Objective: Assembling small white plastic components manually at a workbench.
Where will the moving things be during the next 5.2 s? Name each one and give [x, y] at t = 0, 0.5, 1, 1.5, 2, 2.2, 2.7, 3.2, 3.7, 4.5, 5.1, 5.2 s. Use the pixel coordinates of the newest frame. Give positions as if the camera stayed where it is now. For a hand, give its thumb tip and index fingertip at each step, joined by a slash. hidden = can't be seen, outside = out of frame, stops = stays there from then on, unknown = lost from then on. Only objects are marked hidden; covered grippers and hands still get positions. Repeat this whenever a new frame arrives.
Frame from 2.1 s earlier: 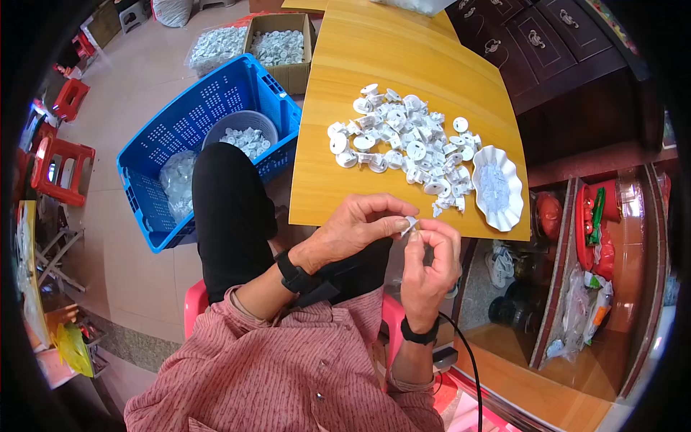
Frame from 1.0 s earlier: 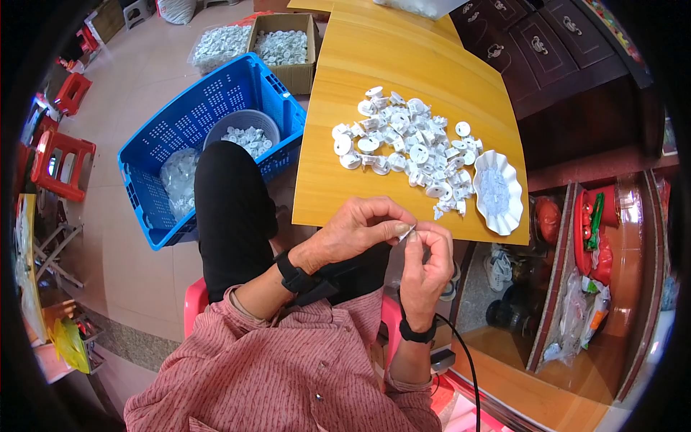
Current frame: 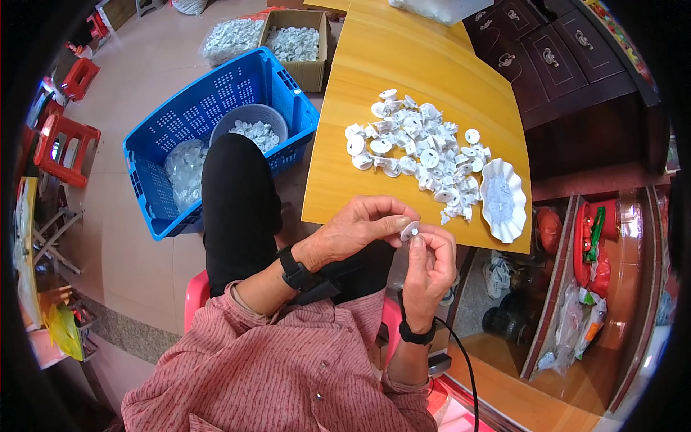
white plastic disc component: [409, 230] [409, 234] [337, 140] hidden hidden hidden hidden hidden hidden hidden hidden hidden
white plastic disc component: hidden hidden hidden hidden hidden hidden [437, 197] [396, 206] [392, 200] [394, 199] [399, 206] [399, 208]
small white plastic pin: hidden hidden hidden hidden hidden [436, 220] [436, 220] [435, 220] [435, 221] [428, 223] [421, 226] [421, 220]
left hand: [405, 219]/[417, 219] [407, 227]/[417, 226] [326, 132]/[339, 127] [304, 121]/[313, 117] [380, 185]/[383, 177] [381, 186]/[383, 177] [382, 192]/[383, 181] [395, 203]/[401, 197] [387, 199]/[398, 188] [386, 193]/[399, 187] [391, 203]/[402, 193] [392, 204]/[403, 194]
right hand: [416, 238]/[419, 240] [415, 242]/[417, 242] [426, 237]/[426, 238] [449, 236]/[452, 236] [433, 232]/[437, 214] [445, 221]/[450, 203] [441, 207]/[451, 201] [415, 226]/[422, 221] [433, 235]/[441, 221] [427, 243]/[431, 239] [424, 229]/[425, 225] [424, 227]/[426, 222]

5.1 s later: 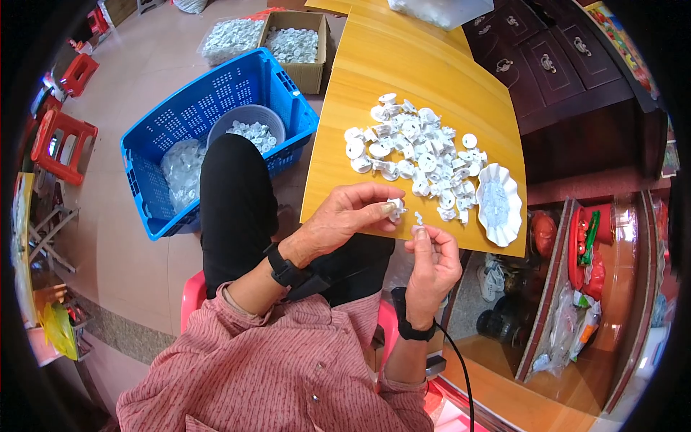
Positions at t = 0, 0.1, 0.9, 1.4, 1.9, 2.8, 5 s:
white plastic disc component: [396, 210] [397, 211] [405, 221] stops
left hand: [389, 206]/[400, 197] [390, 207]/[401, 197] [395, 221]/[411, 209] [394, 217]/[409, 206] [396, 229]/[410, 208] stops
right hand: [421, 232]/[422, 228] [421, 230]/[423, 226] [417, 231]/[420, 230] [412, 233]/[418, 234] [411, 233]/[419, 233] [411, 232]/[418, 230] [405, 232]/[411, 232]

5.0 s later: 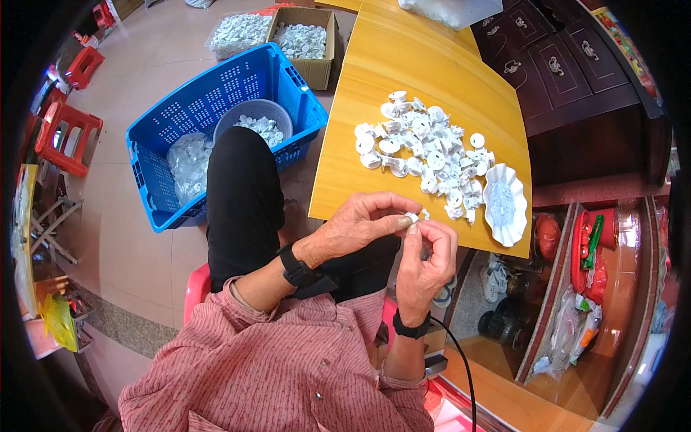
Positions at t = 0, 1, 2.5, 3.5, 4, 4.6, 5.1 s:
white plastic disc component: [411, 218] [408, 217] [411, 217] [403, 218] [399, 224] [392, 219] [397, 223]
left hand: [404, 220]/[418, 209] [403, 210]/[413, 207] [407, 210]/[419, 206] [399, 209]/[410, 206] [395, 216]/[407, 211] [383, 212]/[396, 203] [390, 224]/[403, 210]
right hand: [413, 229]/[419, 229] [425, 244]/[433, 240] outside [451, 405]/[460, 397] [444, 381]/[444, 375] [414, 251]/[427, 243] [399, 233]/[405, 233]

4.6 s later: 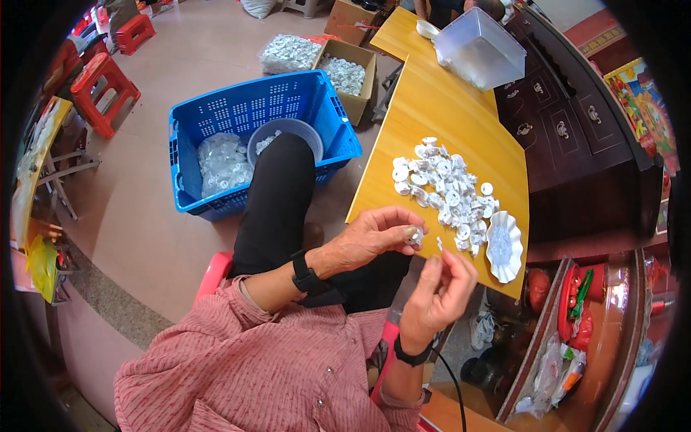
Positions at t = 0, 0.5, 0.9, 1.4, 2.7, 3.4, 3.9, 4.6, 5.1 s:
left hand: [410, 229]/[421, 225] [415, 239]/[426, 231] [413, 251]/[430, 235] [411, 237]/[428, 222] [403, 232]/[421, 226] [406, 235]/[424, 229] [407, 238]/[422, 229] stops
right hand: [435, 259]/[447, 253] [421, 247]/[426, 248] [435, 253]/[437, 257] [438, 257]/[442, 260] [430, 254]/[435, 258] [427, 254]/[432, 258] [428, 255]/[433, 259] [424, 254]/[430, 255] [420, 254]/[426, 256]

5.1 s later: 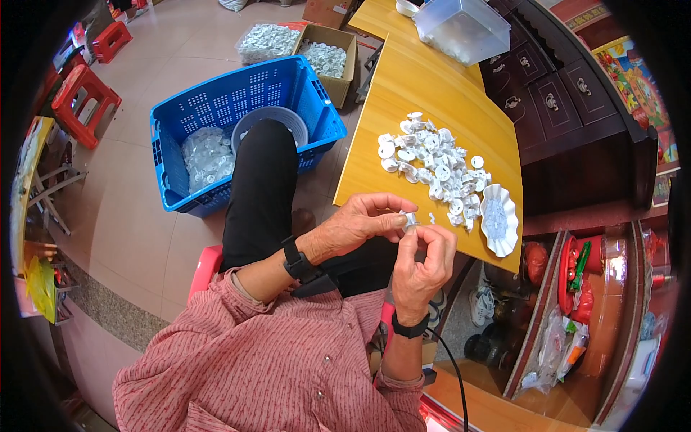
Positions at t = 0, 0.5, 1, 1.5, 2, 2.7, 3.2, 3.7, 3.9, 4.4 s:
left hand: [400, 218]/[413, 209] [400, 217]/[411, 209] [400, 216]/[411, 209] [397, 213]/[411, 207] [397, 212]/[412, 200] [404, 222]/[417, 206] [394, 207]/[412, 203] [394, 204]/[410, 209] [395, 206]/[409, 213] [401, 213]/[406, 221]

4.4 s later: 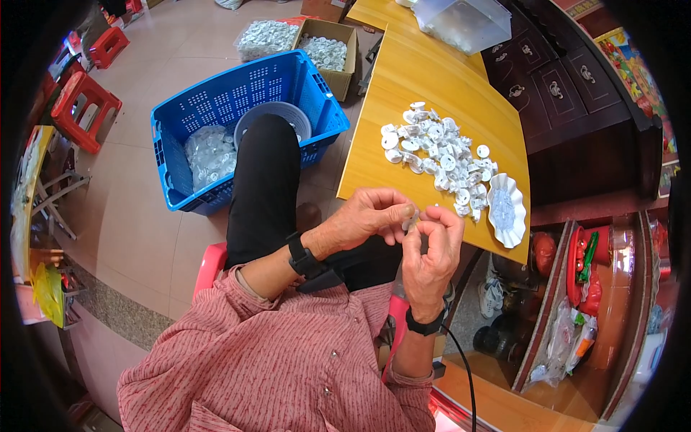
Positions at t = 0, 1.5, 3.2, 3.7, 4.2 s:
left hand: [406, 205]/[412, 212] [335, 109]/[346, 112] [410, 192]/[415, 191] [399, 188]/[405, 187] [348, 179]/[371, 163]
right hand: [416, 229]/[420, 227] outside unknown

